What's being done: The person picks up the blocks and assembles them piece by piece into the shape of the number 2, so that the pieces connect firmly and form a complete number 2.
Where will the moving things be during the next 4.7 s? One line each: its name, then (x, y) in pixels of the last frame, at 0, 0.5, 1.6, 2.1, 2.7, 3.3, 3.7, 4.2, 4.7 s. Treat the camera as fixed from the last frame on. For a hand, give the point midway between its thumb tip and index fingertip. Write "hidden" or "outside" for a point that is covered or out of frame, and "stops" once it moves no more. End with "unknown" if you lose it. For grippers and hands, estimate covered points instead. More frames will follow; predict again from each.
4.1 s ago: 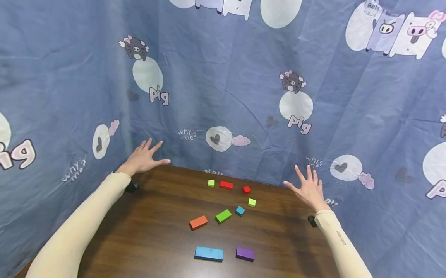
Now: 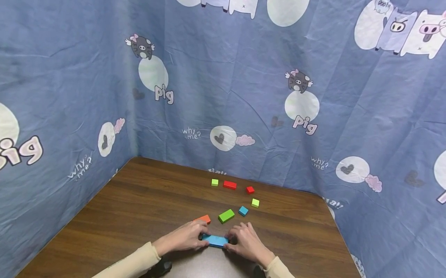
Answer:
purple block: (248, 254) (248, 254) (248, 254) (247, 253) (248, 253) (252, 247) (251, 244) (245, 242) (240, 242)
right hand: (218, 241) (217, 239) (241, 238) (241, 249) (241, 251) (245, 245) (244, 242) (239, 241) (233, 241)

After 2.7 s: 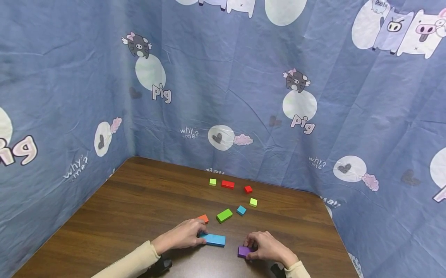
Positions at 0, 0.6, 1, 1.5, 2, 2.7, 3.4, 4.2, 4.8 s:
purple block: (246, 253) (250, 247) (249, 243) (243, 242) (238, 241) (233, 241) stops
right hand: (239, 250) (243, 245) (242, 242) (237, 240) (231, 240) (226, 240) (226, 240) (216, 239) (215, 241)

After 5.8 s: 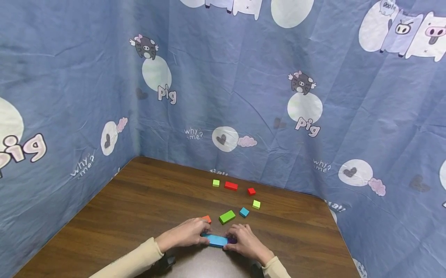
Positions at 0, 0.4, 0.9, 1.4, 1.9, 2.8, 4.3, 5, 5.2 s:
left hand: (204, 236) (205, 216) (198, 206) (198, 216) (197, 220) (198, 218) (201, 224) stops
right hand: (217, 241) (217, 242) (217, 242) (218, 241) (218, 241) (218, 242) (218, 241) (217, 239) (218, 232)

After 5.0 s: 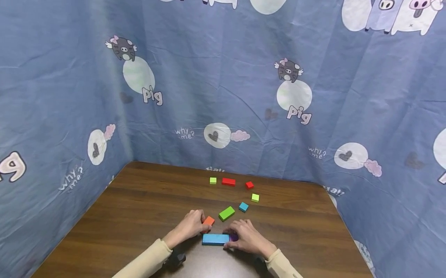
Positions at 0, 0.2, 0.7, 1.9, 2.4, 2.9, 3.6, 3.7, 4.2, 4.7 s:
right hand: (218, 237) (219, 230) (226, 215) (223, 208) (223, 209) (224, 209) (223, 209) (222, 209) (220, 208) (217, 209)

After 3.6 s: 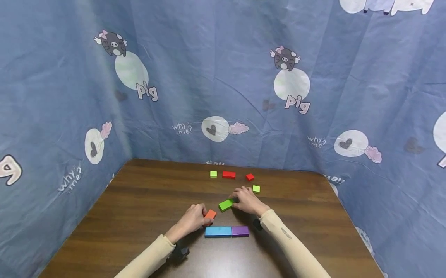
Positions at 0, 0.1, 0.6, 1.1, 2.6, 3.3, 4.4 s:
right hand: (224, 202) (223, 202) (221, 201) (219, 202) (216, 203) (217, 201) (243, 191)

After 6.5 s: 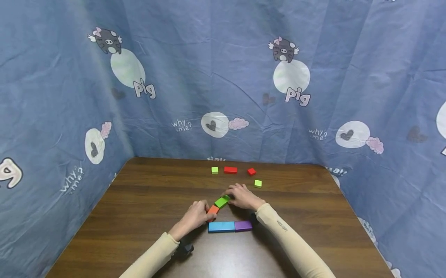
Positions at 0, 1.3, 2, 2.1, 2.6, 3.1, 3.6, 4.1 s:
right hand: (218, 198) (214, 199) (213, 197) (215, 195) (231, 190) (241, 192) (241, 193) (237, 192)

